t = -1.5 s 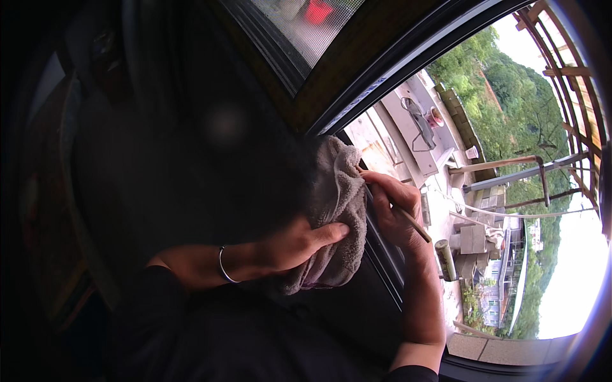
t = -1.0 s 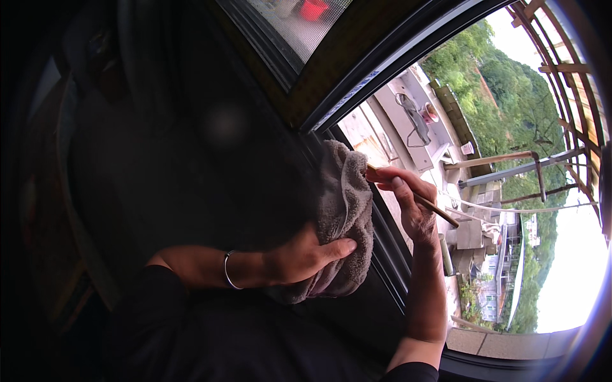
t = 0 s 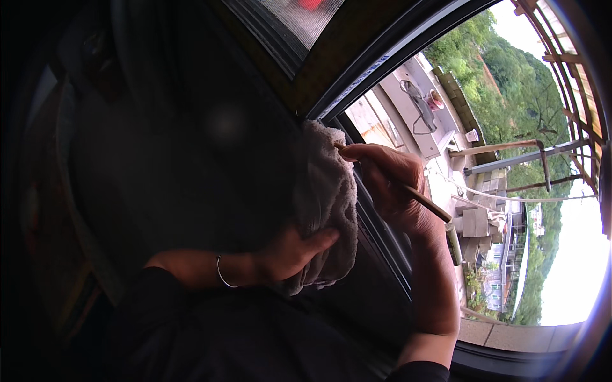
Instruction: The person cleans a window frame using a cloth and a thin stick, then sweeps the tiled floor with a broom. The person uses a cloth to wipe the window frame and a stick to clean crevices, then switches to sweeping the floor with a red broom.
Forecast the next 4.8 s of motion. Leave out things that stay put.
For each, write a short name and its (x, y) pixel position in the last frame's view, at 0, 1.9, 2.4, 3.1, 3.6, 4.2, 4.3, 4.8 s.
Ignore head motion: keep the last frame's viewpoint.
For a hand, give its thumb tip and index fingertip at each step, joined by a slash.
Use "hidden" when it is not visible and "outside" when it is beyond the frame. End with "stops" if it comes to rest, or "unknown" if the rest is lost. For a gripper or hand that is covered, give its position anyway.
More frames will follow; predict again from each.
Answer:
gray cloth: (326, 202) (396, 198) (357, 177) (421, 254) (389, 281) (385, 267) (384, 264) (377, 254)
thin wooden stick: (397, 184) (465, 282) (419, 245) (457, 314) (415, 314) (429, 302) (428, 297) (420, 293)
left hand: (336, 236)/(345, 219) (418, 157)/(434, 134) (385, 152)/(389, 142) (452, 244)/(448, 236) (354, 303)/(386, 286) (348, 303)/(383, 290) (349, 302)/(383, 288) (344, 292)/(378, 280)
right hand: (372, 167)/(354, 158) (471, 279)/(456, 266) (415, 240)/(404, 232) (459, 312)/(449, 307) (411, 299)/(409, 294) (425, 286)/(414, 278) (424, 282)/(412, 274) (416, 278)/(406, 270)

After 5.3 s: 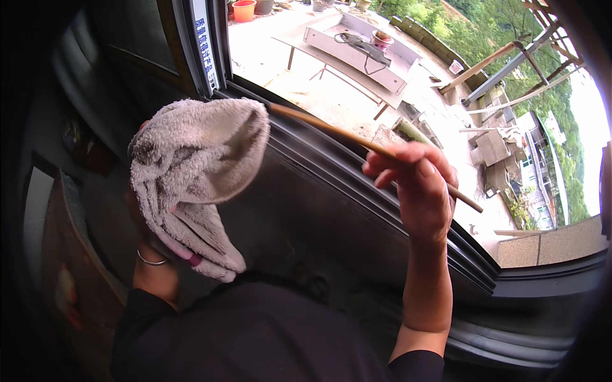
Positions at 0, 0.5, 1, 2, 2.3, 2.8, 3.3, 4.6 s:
gray cloth: (193, 172) (209, 201) (171, 204) (166, 202) (164, 203) (170, 200) (170, 202) (523, 207)
thin wooden stick: (377, 149) (204, 243) (153, 245) (156, 235) (155, 239) (162, 249) (152, 251) (494, 306)
left hand: (136, 166)/(177, 131) (151, 174)/(183, 154) (122, 192)/(142, 169) (123, 191)/(145, 170) (120, 193)/(141, 170) (126, 182)/(151, 158) (133, 193)/(141, 170) (564, 175)/(559, 179)
right hand: (425, 163)/(392, 156) (305, 163)/(283, 144) (308, 147)/(312, 151) (302, 148)/(293, 141) (301, 139)/(292, 136) (321, 152)/(316, 147) (360, 76)/(368, 84) (503, 324)/(502, 318)

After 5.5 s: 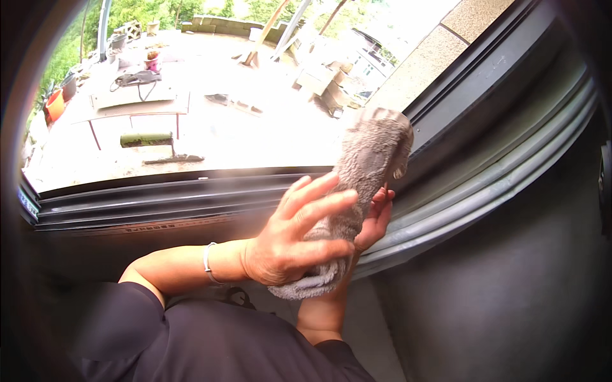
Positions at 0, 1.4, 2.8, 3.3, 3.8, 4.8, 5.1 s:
gray cloth: (361, 177) (335, 268) (316, 207) (155, 226) (87, 230) (49, 251) (64, 246)
thin wooden stick: hidden (408, 280) (366, 168) (194, 150) (93, 164) (51, 191) (79, 180)
left hand: (324, 254)/(343, 241) (354, 248)/(379, 233) (319, 215)/(324, 202) (167, 249)/(168, 221) (106, 266)/(91, 232) (44, 260)/(45, 246) (62, 259)/(60, 236)
right hand: (386, 201)/(378, 185) (401, 267)/(392, 257) (348, 160)/(338, 168) (182, 141)/(178, 164) (87, 153)/(88, 172) (42, 206)/(50, 208) (64, 195)/(76, 199)

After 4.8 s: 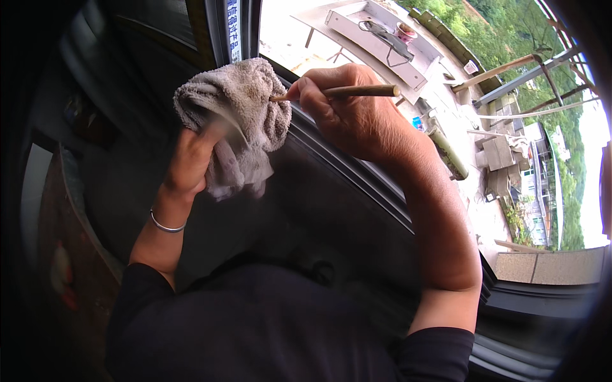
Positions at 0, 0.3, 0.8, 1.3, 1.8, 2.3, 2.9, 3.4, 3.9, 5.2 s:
gray cloth: (237, 119) (285, 148) (432, 253) (474, 291) (484, 287) (466, 300) (445, 284) (358, 205) (255, 127) (143, 102)
thin wooden stick: (337, 93) (410, 145) (501, 271) (509, 314) (501, 317) (498, 323) (499, 283) (443, 192) (318, 99) (292, 175)
left hand: (221, 122)/(232, 108) (272, 160)/(284, 131) (427, 282)/(436, 265) (474, 296)/(479, 290) (458, 297)/(479, 289) (429, 318)/(460, 315) (418, 304)/(441, 292) (350, 230)/(359, 209) (258, 142)/(247, 118) (93, 90)/(131, 62)
right hand: (307, 90)/(306, 99) (380, 135)/(374, 145) (493, 259)/(481, 265) (512, 302)/(500, 304) (498, 295)/(489, 283) (496, 302)/(487, 297) (506, 270)/(487, 274) (433, 170)/(407, 185) (289, 73)/(281, 98) (313, 160)/(279, 165)

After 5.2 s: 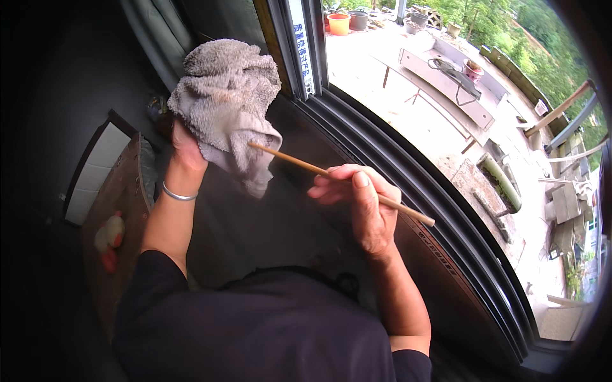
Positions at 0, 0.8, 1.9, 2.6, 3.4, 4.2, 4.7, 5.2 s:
gray cloth: (229, 107) (210, 119) (282, 166) (377, 251) (482, 374) (474, 366) (482, 376) (478, 376)
thin wooden stick: (342, 180) (304, 202) (372, 145) (510, 251) hidden (526, 377) hidden hidden
left hand: (187, 87)/(222, 73) (149, 115)/(176, 93) (254, 152)/(288, 144) (365, 223)/(391, 239) (487, 373)/(488, 380) (476, 360)/(477, 370) (486, 377)/outside (492, 374)/(495, 377)
right hand: (362, 170)/(333, 172) (299, 206)/(290, 194) (353, 126)/(345, 124) (498, 235)/(484, 245) (529, 378)/(524, 378) (534, 368)/(524, 363) unknown

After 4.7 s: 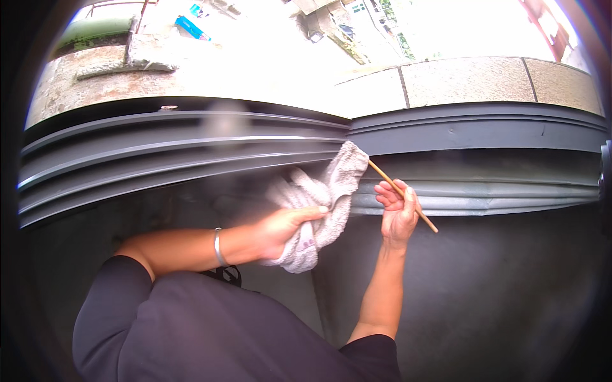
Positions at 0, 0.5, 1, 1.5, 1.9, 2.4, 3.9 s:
gray cloth: (318, 210) (313, 214) (294, 213) (245, 218) (199, 219) (174, 235) (119, 235)
thin wooden stick: (404, 196) (408, 154) (394, 177) (357, 153) (283, 122) (318, 145) (190, 173)
left hand: (324, 209)/(333, 214) (327, 199)/(335, 198) (303, 213)/(315, 204) (248, 237)/(260, 237) (210, 248)/(223, 232) (183, 265)/(197, 244) (128, 271)/(141, 259)
right hand: (408, 187)/(392, 179) (395, 140)/(383, 148) (391, 160)/(372, 161) (366, 140)/(339, 145) (284, 97)/(251, 118) (323, 116)/(290, 135) (172, 164)/(159, 165)

